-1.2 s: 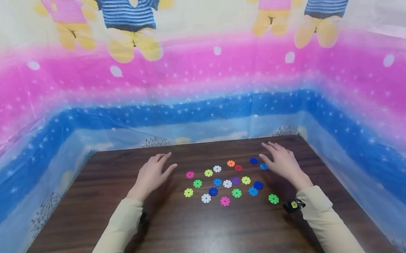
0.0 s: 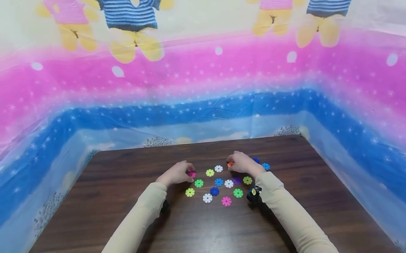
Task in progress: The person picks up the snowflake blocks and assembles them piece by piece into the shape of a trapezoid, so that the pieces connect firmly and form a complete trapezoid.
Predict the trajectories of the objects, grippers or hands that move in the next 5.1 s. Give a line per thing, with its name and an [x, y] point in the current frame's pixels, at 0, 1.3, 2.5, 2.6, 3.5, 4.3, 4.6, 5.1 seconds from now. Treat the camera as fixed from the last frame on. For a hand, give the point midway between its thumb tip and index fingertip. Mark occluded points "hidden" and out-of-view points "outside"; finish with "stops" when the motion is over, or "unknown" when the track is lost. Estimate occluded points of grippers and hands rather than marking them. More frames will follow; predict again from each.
pink snowflake block: [192, 174] [190, 176] [206, 152] [209, 152] [213, 157] [218, 158] [218, 156] [212, 150]
orange snowflake block: [230, 164] [231, 164] [222, 153] [222, 152] [221, 157] [225, 158] [226, 156] [221, 152]
left hand: [192, 174] [188, 176] [203, 151] [205, 152] [210, 158] [215, 159] [216, 157] [210, 153]
right hand: [222, 163] [223, 163] [219, 150] [218, 150] [217, 155] [220, 156] [222, 153] [236, 142]

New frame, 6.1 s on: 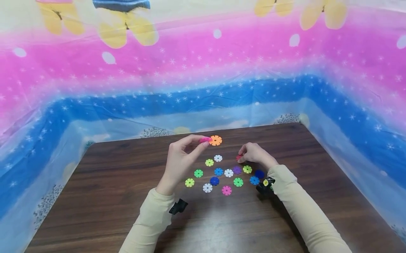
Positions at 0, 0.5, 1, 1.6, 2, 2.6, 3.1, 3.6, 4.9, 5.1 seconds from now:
pink snowflake block: [206, 140] [207, 141] [204, 140] [209, 146] [209, 147] [210, 147] [211, 150] [211, 148] [209, 146] [207, 145]
orange snowflake block: [216, 141] [218, 142] [214, 141] [219, 147] [220, 147] [220, 149] [220, 152] [220, 151] [219, 148] [217, 148]
red snowflake block: [240, 158] [240, 154] [240, 138] [234, 147] [233, 148] [231, 149] [231, 149] [230, 148] stops
left hand: [206, 142] [207, 143] [204, 141] [208, 148] [209, 149] [209, 150] [210, 153] [210, 151] [208, 148] [206, 147]
right hand: [233, 157] [234, 153] [232, 136] [227, 145] [226, 145] [225, 148] [225, 150] [224, 148] [244, 128] [247, 133]

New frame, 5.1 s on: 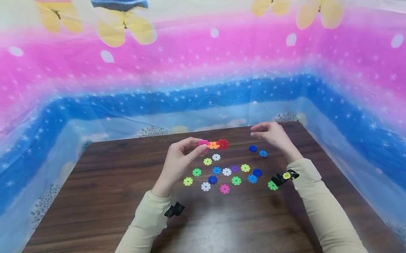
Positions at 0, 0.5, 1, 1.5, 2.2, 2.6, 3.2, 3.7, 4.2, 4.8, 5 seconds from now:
orange snowflake block: [214, 145] [210, 145] [212, 146] [212, 146] [211, 145] [210, 144] [209, 143] [207, 143] [210, 145] [210, 144] [207, 141]
dark blue snowflake block: [253, 149] [252, 149] [249, 150] [246, 151] [243, 144] [240, 135] [229, 141] [227, 143] [228, 145] [227, 143] [225, 139]
right hand: [245, 132] [248, 144] [248, 150] [241, 150] [238, 142] [235, 134] [226, 137] [223, 139] [221, 140] [221, 139] [220, 134]

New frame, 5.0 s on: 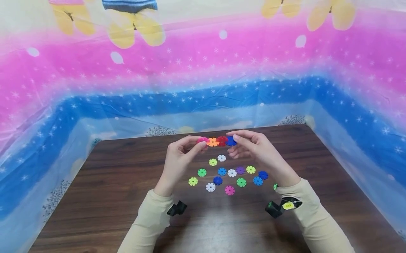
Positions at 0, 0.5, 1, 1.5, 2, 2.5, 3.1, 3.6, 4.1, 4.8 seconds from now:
light blue snowflake block: [269, 157] [269, 157] [269, 157] [268, 156] [268, 156] [261, 144] [250, 139] [242, 143] [240, 144] [238, 143]
right hand: [226, 136] [254, 130] [264, 148] [260, 154] [260, 154] [253, 142] [243, 136] [236, 141] stops

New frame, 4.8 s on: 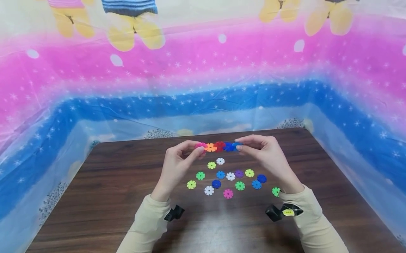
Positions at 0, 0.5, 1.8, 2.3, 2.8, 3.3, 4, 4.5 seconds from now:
pink snowflake block: [202, 145] [201, 148] [203, 167] [206, 191] [206, 182] [199, 179] [191, 184] [193, 187]
orange snowflake block: [211, 148] [211, 149] [212, 163] [211, 183] [209, 174] [202, 171] [197, 176] [199, 178]
red snowflake block: [220, 146] [220, 147] [220, 159] [216, 177] [212, 169] [205, 165] [203, 169] [205, 171]
dark blue snowflake block: [229, 147] [229, 148] [228, 156] [221, 170] [215, 162] [207, 157] [208, 160] [211, 163]
light blue snowflake block: [237, 146] [238, 147] [235, 152] [227, 163] [219, 154] [211, 149] [213, 153] [216, 156]
yellow-green snowflake block: [249, 173] [249, 173] [249, 173] [249, 173] [249, 173] [248, 173] [233, 152] [228, 155]
left hand: [201, 148] [201, 150] [203, 156] [219, 164] [211, 157] [205, 150] [208, 154] [211, 157]
right hand: [232, 144] [234, 146] [229, 146] [220, 156] [242, 153] [243, 171] [229, 153] [224, 157]

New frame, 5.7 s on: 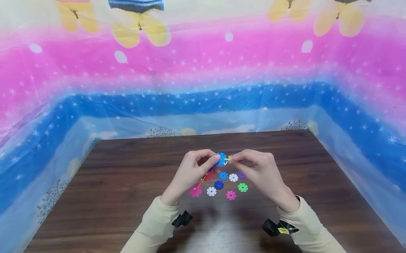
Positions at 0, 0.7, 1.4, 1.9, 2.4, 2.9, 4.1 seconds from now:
pink snowflake block: [195, 190] [202, 188] [198, 182] [197, 181] [196, 182] [195, 180] hidden
orange snowflake block: [202, 181] [208, 179] [203, 174] [203, 172] [202, 174] hidden hidden
red snowflake block: [209, 175] [214, 174] [208, 168] [207, 168] [207, 169] [205, 168] [211, 170]
dark blue snowflake block: [214, 167] [218, 166] [212, 160] [212, 160] [211, 161] [210, 160] hidden
dark blue snowflake block: [266, 181] [266, 181] [266, 181] [266, 182] [266, 181] [250, 152] [237, 157]
left hand: [217, 160] [219, 157] [212, 153] [212, 152] [212, 153] [211, 153] [215, 155]
right hand: [226, 160] [232, 156] [261, 176] [259, 179] [258, 179] [243, 149] [231, 155]

